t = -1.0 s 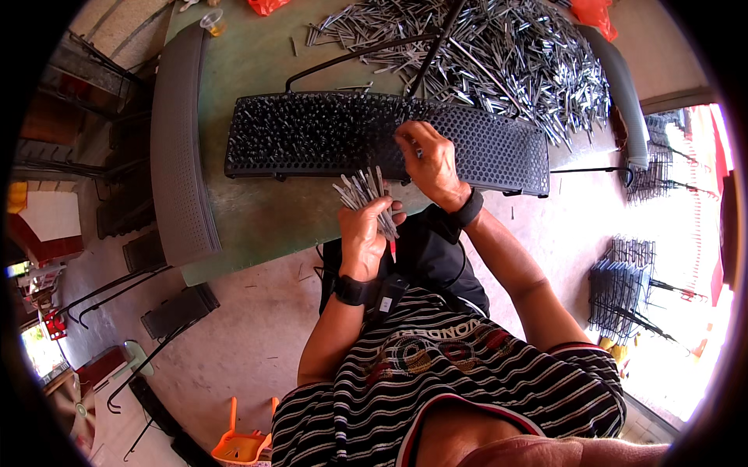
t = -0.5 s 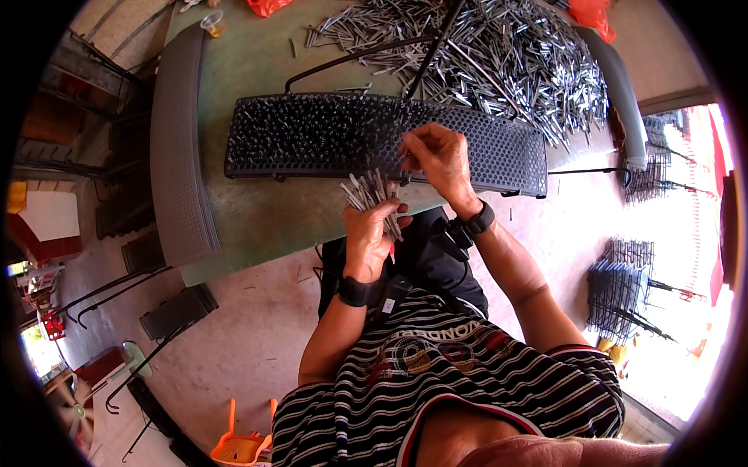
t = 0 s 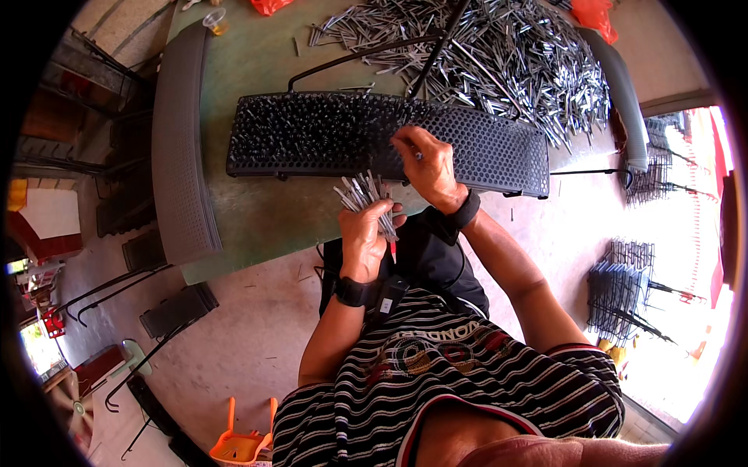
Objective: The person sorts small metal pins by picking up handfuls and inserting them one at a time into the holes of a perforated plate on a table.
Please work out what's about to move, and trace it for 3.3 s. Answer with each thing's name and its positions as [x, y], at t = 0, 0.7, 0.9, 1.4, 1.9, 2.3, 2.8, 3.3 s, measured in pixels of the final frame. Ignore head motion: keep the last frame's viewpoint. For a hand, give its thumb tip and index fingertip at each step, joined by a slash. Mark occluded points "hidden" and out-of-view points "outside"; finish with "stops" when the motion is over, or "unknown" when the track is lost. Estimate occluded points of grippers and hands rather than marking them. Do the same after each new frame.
left hand: [388, 200]/[384, 188] [392, 200]/[388, 189] [391, 199]/[386, 191] [403, 201]/[397, 188] [390, 198]/[386, 189] [382, 193]/[377, 182] [385, 196]/[380, 187] [379, 193]/[373, 185]
right hand: [398, 140]/[400, 136] [413, 133]/[414, 129] [404, 138]/[406, 135] [395, 156]/[397, 157] [396, 142]/[397, 138] [389, 177]/[392, 174] [396, 147]/[398, 140] [381, 168]/[377, 161]

